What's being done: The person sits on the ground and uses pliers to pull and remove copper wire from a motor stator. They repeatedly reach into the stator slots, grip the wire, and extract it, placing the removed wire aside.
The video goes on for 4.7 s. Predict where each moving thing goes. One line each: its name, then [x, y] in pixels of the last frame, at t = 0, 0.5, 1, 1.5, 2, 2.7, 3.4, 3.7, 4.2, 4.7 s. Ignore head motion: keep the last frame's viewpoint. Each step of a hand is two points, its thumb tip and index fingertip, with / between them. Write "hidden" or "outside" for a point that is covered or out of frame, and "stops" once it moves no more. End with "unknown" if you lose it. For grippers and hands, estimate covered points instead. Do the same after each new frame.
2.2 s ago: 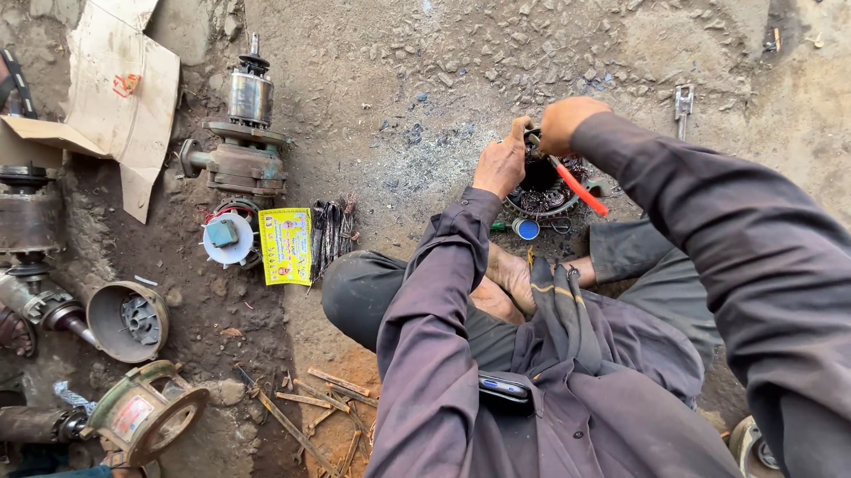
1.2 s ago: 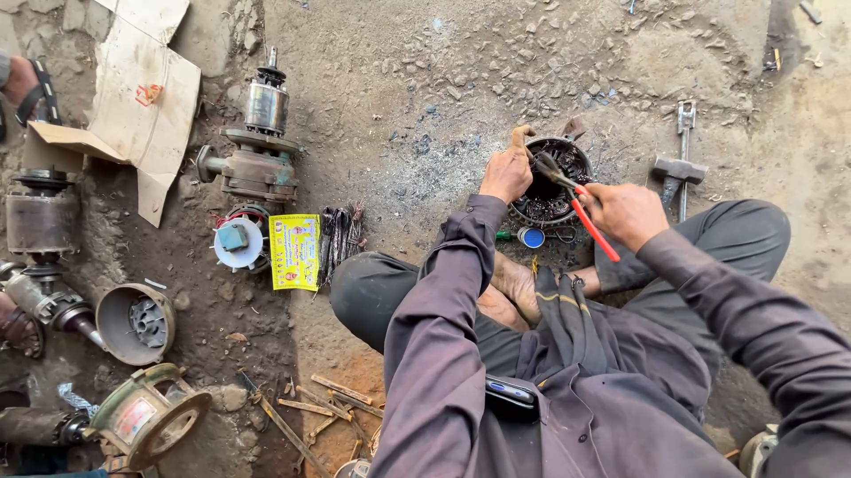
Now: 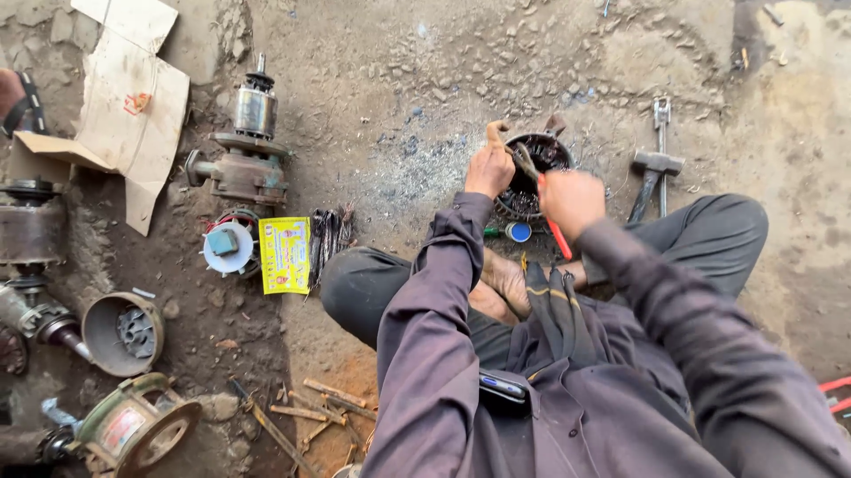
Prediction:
red-handled pliers: [541, 186] [540, 177] [544, 190] [553, 185] [557, 191] [564, 195] [571, 184] [570, 169] [564, 170] [570, 211]
right hand: [543, 189]/[552, 191] [545, 174]/[556, 178] [548, 203]/[550, 190] [560, 200]/[562, 189] [570, 215]/[565, 215] [586, 246]/[592, 209] [582, 214]/[589, 207] [582, 194]/[603, 193] [569, 191]/[605, 194] [559, 230]/[556, 239]

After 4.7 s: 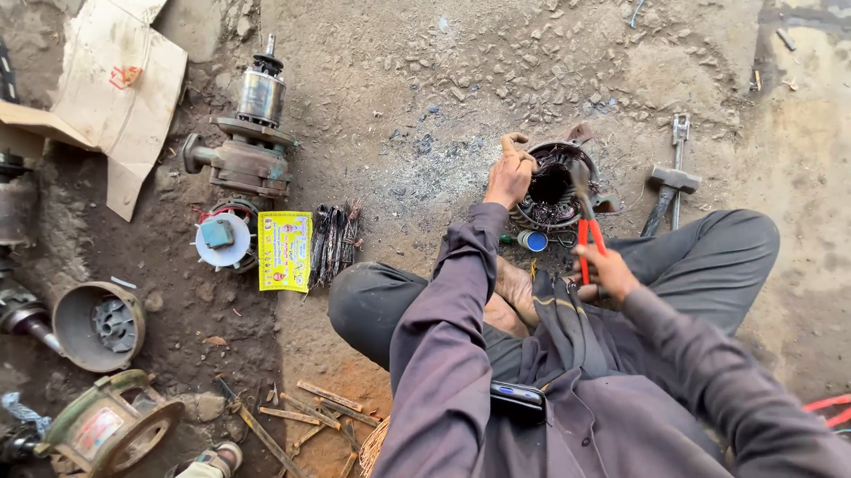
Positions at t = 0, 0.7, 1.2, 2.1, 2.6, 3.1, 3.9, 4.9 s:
red-handled pliers: [588, 223] [603, 246] [612, 246] [580, 206] [586, 190] [584, 184] [590, 169] [597, 140]
left hand: [528, 154]/[525, 133] [557, 116]/[539, 110] [546, 151]/[544, 149] [529, 165]/[533, 139] [530, 164]/[531, 141] [528, 166]/[530, 142] [556, 144]/[544, 133] [542, 136]/[521, 118]
right hand: [577, 242]/[570, 250] [596, 269]/[587, 272] [602, 271]/[590, 265] [591, 203]/[593, 195] [588, 182]/[595, 180] [583, 175]/[590, 175] [553, 155]/[566, 146] [567, 137]/[581, 128]

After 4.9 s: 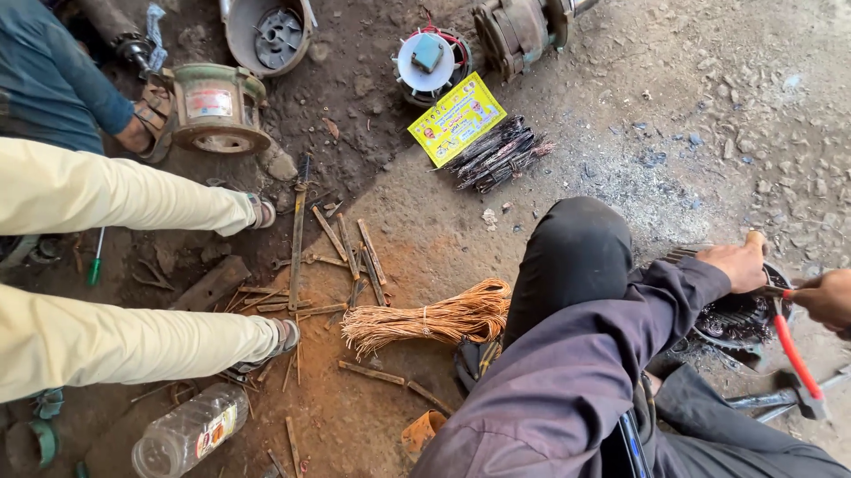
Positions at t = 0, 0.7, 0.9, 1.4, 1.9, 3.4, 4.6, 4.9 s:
red-handled pliers: [781, 312] [746, 347] [741, 337] [738, 313] [751, 333] [736, 339] [735, 336] [728, 335]
left hand: [773, 270]/[767, 237] [736, 345]/[715, 349] [728, 367]/[722, 380] [724, 337]/[734, 363] [737, 348]/[763, 398] [740, 350]/[722, 354] [751, 384]/[735, 356] [744, 380]/[723, 349]
right hand: [762, 284]/[776, 290] [779, 349]/[764, 337] [774, 353]/[759, 341] [734, 321]/[737, 332] [747, 341]/[758, 341] [767, 325]/[707, 336] [800, 319]/[728, 333] [827, 356]/[757, 375]

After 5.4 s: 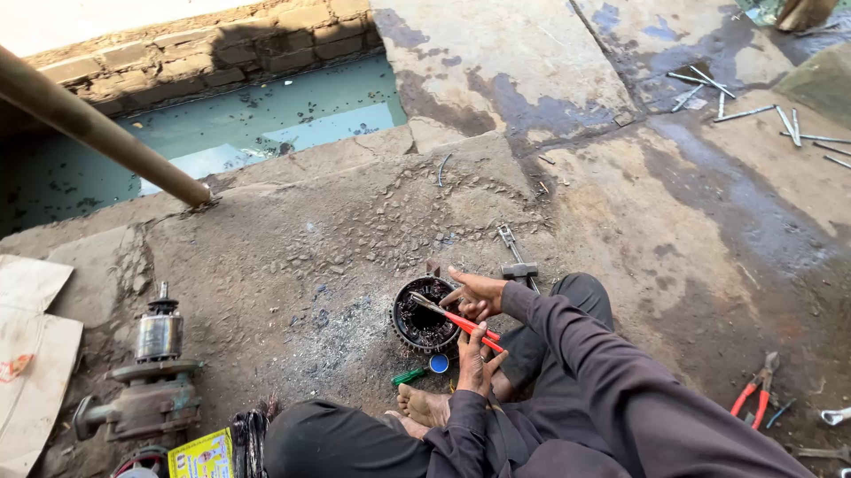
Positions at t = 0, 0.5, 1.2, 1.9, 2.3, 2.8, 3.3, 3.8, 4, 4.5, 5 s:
red-handled pliers: [453, 319] [454, 323] [452, 321] [454, 320] [455, 321] [456, 309] [456, 305] [453, 300] [460, 303] [457, 320] [455, 313]
left hand: [481, 323]/[472, 316] [484, 333]/[477, 326] [483, 331]/[476, 321] [480, 328]/[474, 325] [476, 321]/[487, 324] [463, 312]/[479, 312] [448, 310]/[476, 305] [448, 300]/[473, 301] [460, 301]/[479, 303] [464, 319]/[483, 326] [443, 314]/[475, 315]
right hand: [441, 266]/[432, 307] [450, 256]/[427, 307] [436, 267]/[436, 317] [468, 307]/[480, 312] [474, 350]/[479, 351] [462, 323]/[481, 327] [454, 310]/[479, 326] [446, 298]/[483, 319] [461, 304]/[498, 322] [463, 329]/[478, 344] [447, 322]/[471, 330]

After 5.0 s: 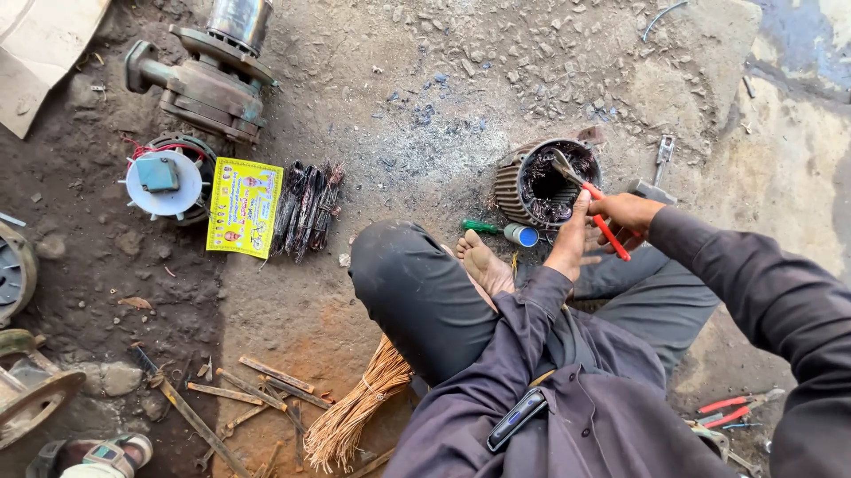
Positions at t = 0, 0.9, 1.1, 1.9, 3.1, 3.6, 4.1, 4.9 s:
red-handled pliers: [589, 198] [604, 183] [603, 188] [627, 237] [630, 255] [630, 260] [611, 252] [584, 214]
small clump of dark copper wire: hidden hidden hidden [592, 205] [549, 157] [604, 62] hidden hidden
left hand: [582, 193]/[599, 211] [621, 180]/[636, 188] [625, 184]/[637, 193] [593, 199]/[578, 192] [565, 118]/[540, 110] [623, 78]/[616, 63] [544, 160]/[518, 117] [523, 150]/[511, 139]
right hand: [581, 203]/[589, 223] [606, 207]/[629, 216] [611, 206]/[624, 226] [606, 268]/[596, 259] [615, 284]/[604, 270] [615, 289]/[606, 274] [602, 283]/[595, 268] [600, 223]/[594, 217]

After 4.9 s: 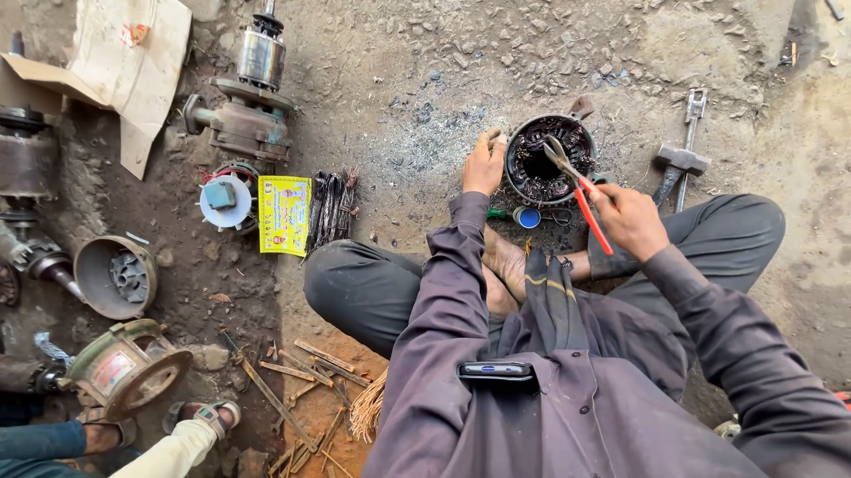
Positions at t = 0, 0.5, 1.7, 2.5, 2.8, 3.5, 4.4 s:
red-handled pliers: [580, 187] [572, 181] [578, 190] [569, 189] [574, 185] [577, 171] [573, 154]
left hand: [504, 129]/[497, 121] [472, 116]/[474, 130] [494, 141]/[492, 135] [500, 140]/[498, 134] [499, 147]/[497, 139] [506, 164]/[504, 155] [509, 161]/[507, 152]
right hand: [595, 194]/[595, 188] [585, 173]/[591, 180] [586, 191]/[590, 190] [571, 196]/[577, 191] [591, 195]/[593, 187] [583, 170]/[599, 178] [575, 155]/[596, 164]

